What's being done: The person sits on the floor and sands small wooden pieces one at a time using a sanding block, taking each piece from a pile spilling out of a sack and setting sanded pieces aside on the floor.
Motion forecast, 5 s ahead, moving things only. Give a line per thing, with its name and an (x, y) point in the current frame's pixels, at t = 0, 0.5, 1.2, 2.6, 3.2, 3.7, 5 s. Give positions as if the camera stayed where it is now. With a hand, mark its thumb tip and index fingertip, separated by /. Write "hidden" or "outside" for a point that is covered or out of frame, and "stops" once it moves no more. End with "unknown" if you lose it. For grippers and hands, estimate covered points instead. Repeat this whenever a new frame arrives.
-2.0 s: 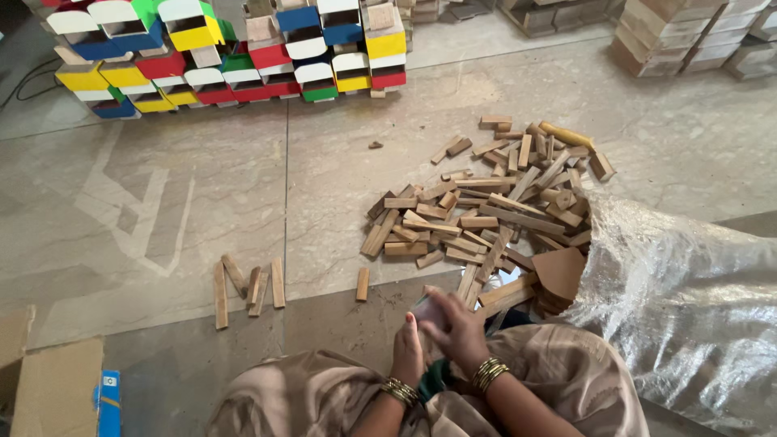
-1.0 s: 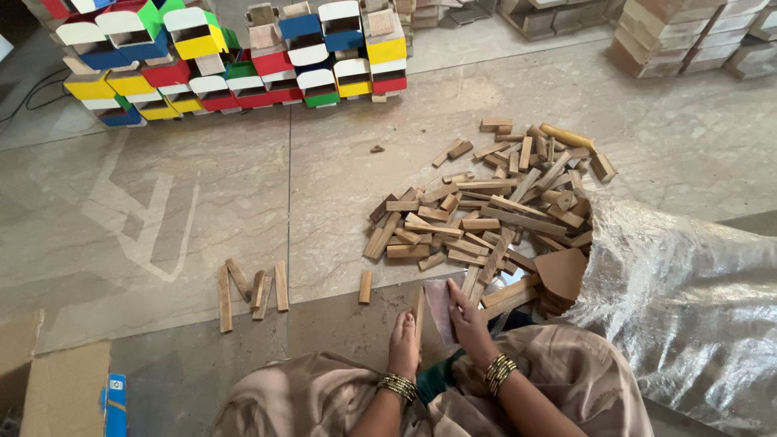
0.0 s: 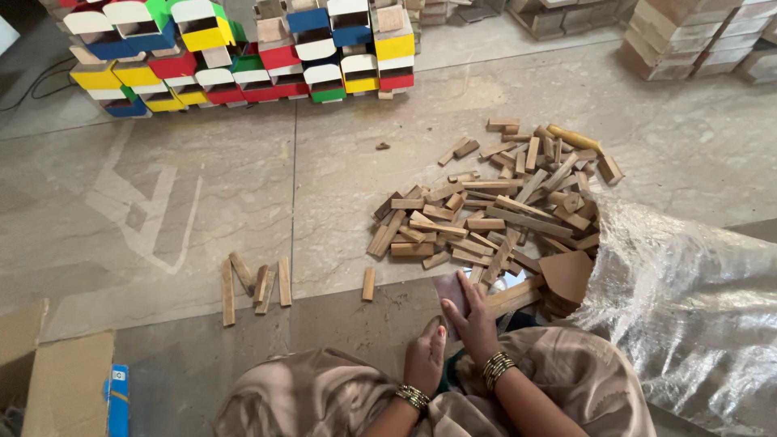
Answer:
flat purple-brown sanding block: (452, 297) (455, 289) (486, 287) (440, 308) (442, 317) (440, 314) (449, 298)
light brown wooden strip: (442, 325) (440, 324) (441, 313) (437, 333) (447, 342) (447, 337) hidden
left hand: (440, 329)/(442, 320) (428, 325)/(441, 321) (441, 327)/(437, 320) (432, 338)/(427, 330) (441, 349)/(436, 337) (445, 350)/(441, 329) (442, 329)/(452, 341)
right hand: (442, 301)/(460, 268) (442, 290)/(457, 258) (496, 269)/(481, 271) (452, 302)/(434, 296) (448, 301)/(425, 315) (448, 299)/(428, 312) (444, 303)/(442, 282)

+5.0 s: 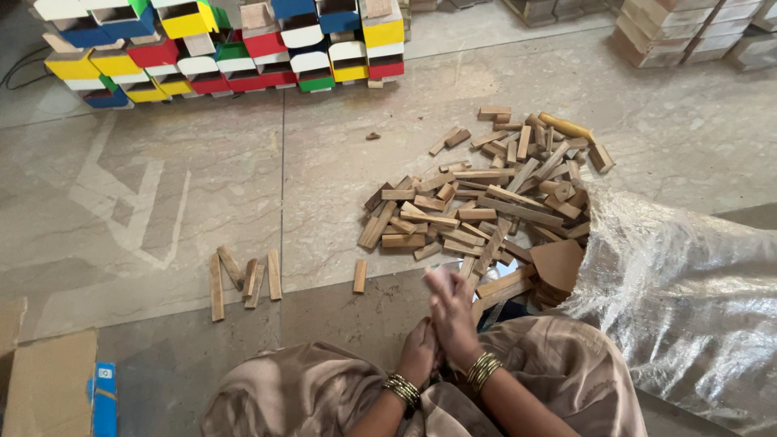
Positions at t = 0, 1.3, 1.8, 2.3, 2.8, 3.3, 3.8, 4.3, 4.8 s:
flat purple-brown sanding block: (442, 289) (461, 285) (469, 300) (466, 298) (450, 304) (474, 294) (472, 287) (450, 321) (456, 283)
light brown wooden strip: hidden (448, 319) (420, 299) (394, 284) (319, 247) (283, 251) (293, 260) stops
long grained wooden strip: (492, 246) (492, 246) (492, 246) (492, 246) (492, 246) (499, 248) (495, 248) (389, 292) (408, 307)
left hand: (435, 319)/(445, 331) (441, 321)/(447, 334) (422, 305)/(416, 301) (401, 280)/(400, 269) (322, 251)/(325, 239) (303, 259)/(281, 239) (412, 280)/(420, 285) (397, 281)/(406, 283) (390, 290)/(420, 300)
right hand: (436, 293)/(435, 273) (464, 267)/(453, 284) (475, 270)/(454, 282) (474, 270)/(454, 281) (446, 269)/(439, 279) (477, 272)/(473, 270) (472, 259)/(465, 257) (445, 298)/(427, 293) (459, 277)/(459, 255)

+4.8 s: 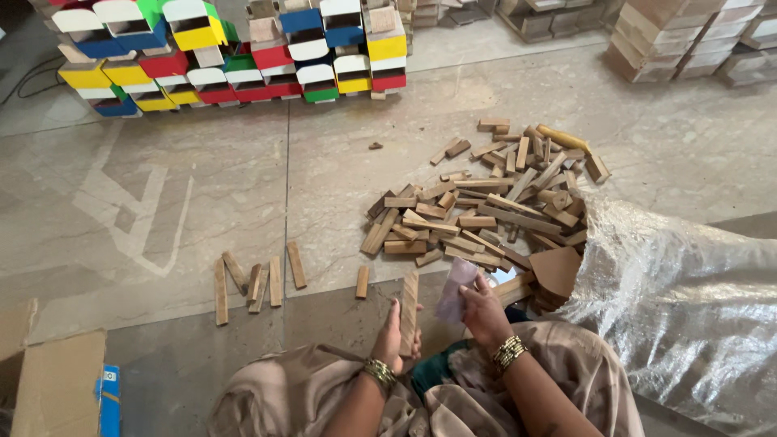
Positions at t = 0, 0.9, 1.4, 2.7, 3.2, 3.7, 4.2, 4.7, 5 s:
flat purple-brown sanding block: (456, 290) (441, 296) (448, 295) (437, 295) (442, 294) (471, 285) (440, 293) (426, 304) (421, 318)
long grained wooden strip: (409, 312) (431, 327) (437, 325) hidden (431, 332) (421, 311) (424, 325) (419, 314) (416, 307)
left hand: (391, 296)/(421, 306) (429, 320)/(431, 332) (431, 319)/(433, 331) (420, 312)/(432, 323) (417, 316)/(432, 339) (429, 320)/(422, 313) (423, 320)/(423, 328) (411, 317)/(417, 330) (403, 310)/(415, 327)
right hand: (460, 284)/(459, 262) (433, 299)/(451, 273) (439, 291)/(462, 282) (430, 302)/(450, 294) (435, 295)/(453, 291) (470, 268)/(463, 270) (432, 301)/(450, 286) (418, 308)/(437, 295) (414, 321)/(436, 313)

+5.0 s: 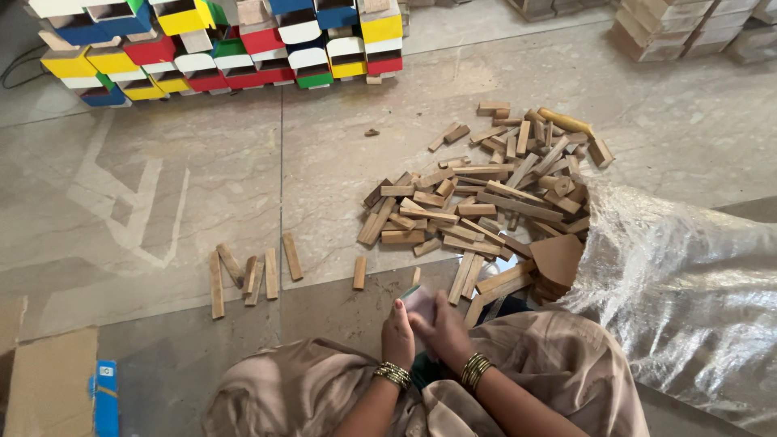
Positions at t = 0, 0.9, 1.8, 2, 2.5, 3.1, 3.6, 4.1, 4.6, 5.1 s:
flat purple-brown sanding block: (420, 307) (431, 292) (441, 283) (419, 300) (471, 270) (453, 272) (470, 278) (464, 284) (433, 292) (434, 305)
long grained wooden strip: (415, 297) (417, 296) (427, 315) (419, 301) (430, 293) (437, 313) (446, 306) (426, 303) (436, 315) (446, 328)
left hand: (402, 300)/(415, 316) (401, 293)/(404, 287) (416, 307)/(426, 323) (408, 302)/(419, 316) (427, 298)/(423, 288) (425, 312)/(430, 316) (435, 316)/(432, 318) (422, 318)/(415, 296) (434, 324)/(427, 320) (439, 336)/(432, 327)
right hand: (414, 310)/(435, 302) (429, 297)/(438, 289) (428, 289)/(447, 284) (411, 305)/(427, 295) (470, 256)/(471, 272) (444, 269)/(462, 275) (474, 249)/(463, 278) (478, 267)/(445, 263) (443, 290)/(426, 280) (436, 296)/(419, 304)

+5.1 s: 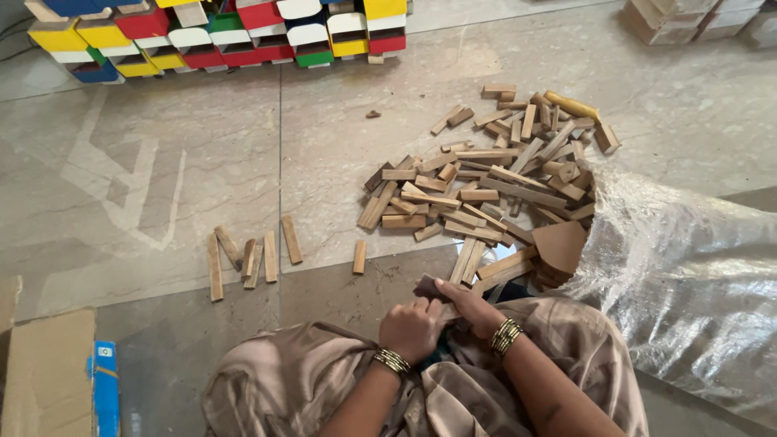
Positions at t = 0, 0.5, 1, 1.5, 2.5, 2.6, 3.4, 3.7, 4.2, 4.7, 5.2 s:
flat purple-brown sanding block: (433, 290) (433, 277) (450, 275) (460, 271) (468, 261) (457, 267) (465, 263) (463, 250) (419, 276) (442, 263) (446, 258)
long grained wooden strip: (444, 313) (437, 306) (427, 293) (362, 312) (429, 280) (425, 284) (393, 260) (398, 265) (417, 283) (428, 296) (437, 302)
left hand: (437, 321)/(431, 312) (438, 314)/(428, 301) (429, 299)/(422, 280) (383, 299)/(377, 298) (415, 302)/(405, 281) (421, 303)/(421, 300) (392, 277)/(394, 274) (398, 283)/(401, 268) (401, 276)/(415, 279) (424, 289)/(433, 301) (421, 296)/(433, 302)
right hand: (435, 282)/(418, 289) (439, 272)/(421, 276) (465, 252)/(438, 250) (474, 251)/(448, 247) (451, 261)/(446, 249) (456, 270)/(452, 250) (475, 268)/(469, 259) (462, 263)/(454, 236) (425, 286)/(429, 261) (442, 267)/(451, 245) (442, 260)/(453, 238)

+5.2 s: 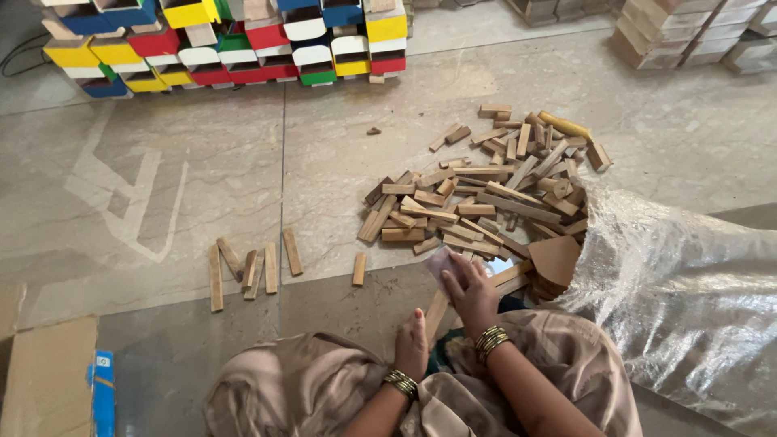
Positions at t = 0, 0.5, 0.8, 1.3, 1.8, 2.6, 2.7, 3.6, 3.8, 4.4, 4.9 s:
flat purple-brown sanding block: (444, 271) (448, 269) (481, 261) (433, 285) (437, 278) (480, 277) (479, 279) (468, 281) (457, 292) (462, 287) (473, 282)
long grained wooden strip: (435, 316) (437, 307) (415, 291) (417, 311) (417, 304) (440, 306) (440, 306) (456, 317) (437, 308) (453, 316) (439, 299)
left hand: (420, 308)/(431, 315) (434, 315)/(432, 308) (420, 304)/(419, 304) (408, 303)/(416, 310) (409, 306)/(413, 309) (427, 312)/(427, 316) (425, 313)/(425, 314) (451, 330)/(435, 322) (439, 320)/(420, 314) (445, 331)/(428, 317) (432, 313)/(422, 311)
right hand: (441, 274)/(451, 252) (451, 261)/(461, 243) (487, 250)/(473, 257) (429, 286)/(445, 286) (434, 281)/(441, 285) (489, 250)/(483, 281) (487, 252)/(477, 280) (470, 269)/(458, 292) (465, 266)/(455, 288) (461, 275)/(451, 296) (486, 253)/(453, 277)

